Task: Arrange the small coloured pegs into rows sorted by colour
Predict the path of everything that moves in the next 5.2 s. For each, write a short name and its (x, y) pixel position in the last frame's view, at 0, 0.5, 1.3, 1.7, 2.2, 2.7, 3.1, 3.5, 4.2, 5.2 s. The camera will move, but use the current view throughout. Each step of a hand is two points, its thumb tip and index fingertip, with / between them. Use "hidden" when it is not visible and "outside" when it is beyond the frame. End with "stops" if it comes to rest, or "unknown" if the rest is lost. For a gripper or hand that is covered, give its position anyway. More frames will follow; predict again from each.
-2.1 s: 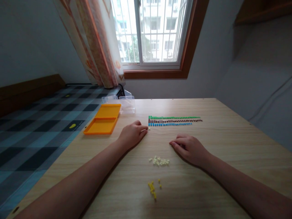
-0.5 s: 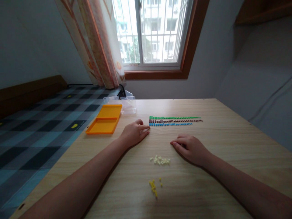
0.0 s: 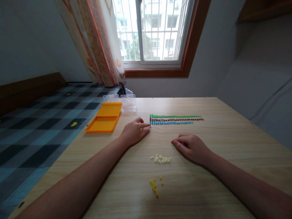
cream peg: hidden hidden (156, 154) (157, 147) (156, 149) (156, 146) (156, 146) (156, 137) (152, 127) (152, 127)
left hand: (149, 130)/(150, 126) (150, 132)/(144, 137) (154, 132)/(147, 136) (153, 133)/(146, 136) (153, 132)/(146, 136) (151, 142)/(143, 141) (152, 144)/(143, 143) (145, 125)/(145, 126) (144, 127)/(150, 125) (145, 128)/(151, 127)
right hand: (175, 142)/(177, 149) (173, 147)/(168, 148) (157, 153)/(158, 153) (159, 148)/(157, 148) (159, 148)/(157, 151) (165, 149)/(159, 152) (163, 147)/(158, 149) (161, 139)/(156, 141) (157, 129)/(153, 129) (157, 129)/(153, 129)

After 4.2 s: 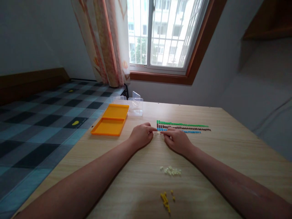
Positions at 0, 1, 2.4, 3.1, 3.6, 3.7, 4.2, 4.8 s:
cream peg: hidden hidden (161, 168) (166, 140) (165, 140) (167, 140) (167, 140) (165, 136)
right hand: (165, 136)/(160, 135) (165, 136)/(160, 135) (164, 169)/(161, 168) (169, 141)/(167, 143) (170, 142)/(167, 143) (170, 142)/(168, 143) (171, 142)/(168, 144) (169, 136)/(165, 136)

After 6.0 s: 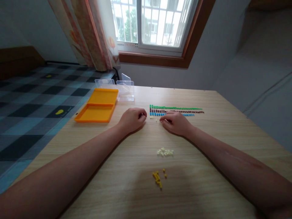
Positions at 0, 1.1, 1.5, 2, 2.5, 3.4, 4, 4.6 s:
left hand: (143, 116)/(145, 119) (142, 116)/(144, 119) (142, 116)/(145, 119) (143, 116)/(145, 119) (144, 120)/(145, 125) (156, 151)/(146, 147) (155, 149)/(147, 146) (160, 146)/(148, 145)
right hand: (163, 121)/(161, 123) (161, 122)/(157, 122) (158, 120)/(155, 121) (158, 120)/(154, 119) (160, 138)/(159, 139) (168, 145)/(169, 144) (168, 147)/(169, 144) (167, 149)/(165, 146)

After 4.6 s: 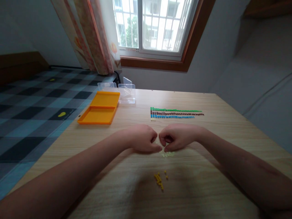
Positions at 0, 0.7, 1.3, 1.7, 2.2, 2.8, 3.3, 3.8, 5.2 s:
left hand: (161, 148)/(149, 146) (159, 152)/(148, 146) (155, 142)/(147, 140) (155, 145)/(147, 141) stops
right hand: (168, 151)/(166, 148) (166, 151)/(162, 149) (163, 139)/(160, 141) (165, 152)/(164, 150) (167, 151)/(168, 145) (170, 150)/(177, 145) (168, 152)/(175, 146) (175, 151)/(177, 146) (168, 153)/(176, 144)

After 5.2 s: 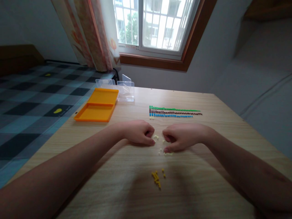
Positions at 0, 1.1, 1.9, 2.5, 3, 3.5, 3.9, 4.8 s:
cream peg: hidden hidden hidden hidden hidden (164, 141) (166, 128) (160, 125)
left hand: (153, 144)/(144, 140) (156, 134)/(149, 140) (157, 138)/(146, 140) (154, 138)/(146, 140) (148, 138)/(144, 136) (153, 141)/(144, 136) (153, 139)/(142, 135) (152, 139)/(141, 136)
right hand: (166, 152)/(174, 143) (173, 151)/(174, 139) (176, 157)/(174, 143) (173, 147)/(175, 140) (168, 142)/(165, 139) (168, 140)/(166, 141) (171, 130)/(169, 131) (163, 125)/(162, 126)

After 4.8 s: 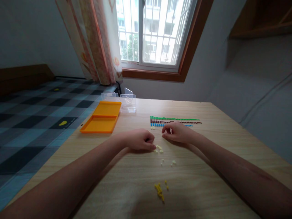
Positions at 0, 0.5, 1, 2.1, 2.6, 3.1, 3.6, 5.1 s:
cream peg: (162, 134) (157, 129) stops
cream peg: hidden hidden hidden (157, 144) (157, 136) (158, 134) (159, 134) (159, 129)
left hand: (155, 149)/(144, 146) (154, 149)/(144, 146) (155, 149)/(145, 147) (153, 147)/(144, 144) (153, 146)/(143, 141) (154, 144)/(143, 140) (155, 144)/(143, 140) (154, 147)/(143, 143)
right hand: (165, 135)/(164, 135) (159, 129)/(158, 130) (158, 129)/(157, 129) (160, 145)/(159, 146) (160, 137)/(158, 139) (163, 135)/(158, 135) (161, 135)/(160, 137) (161, 146)/(161, 145)

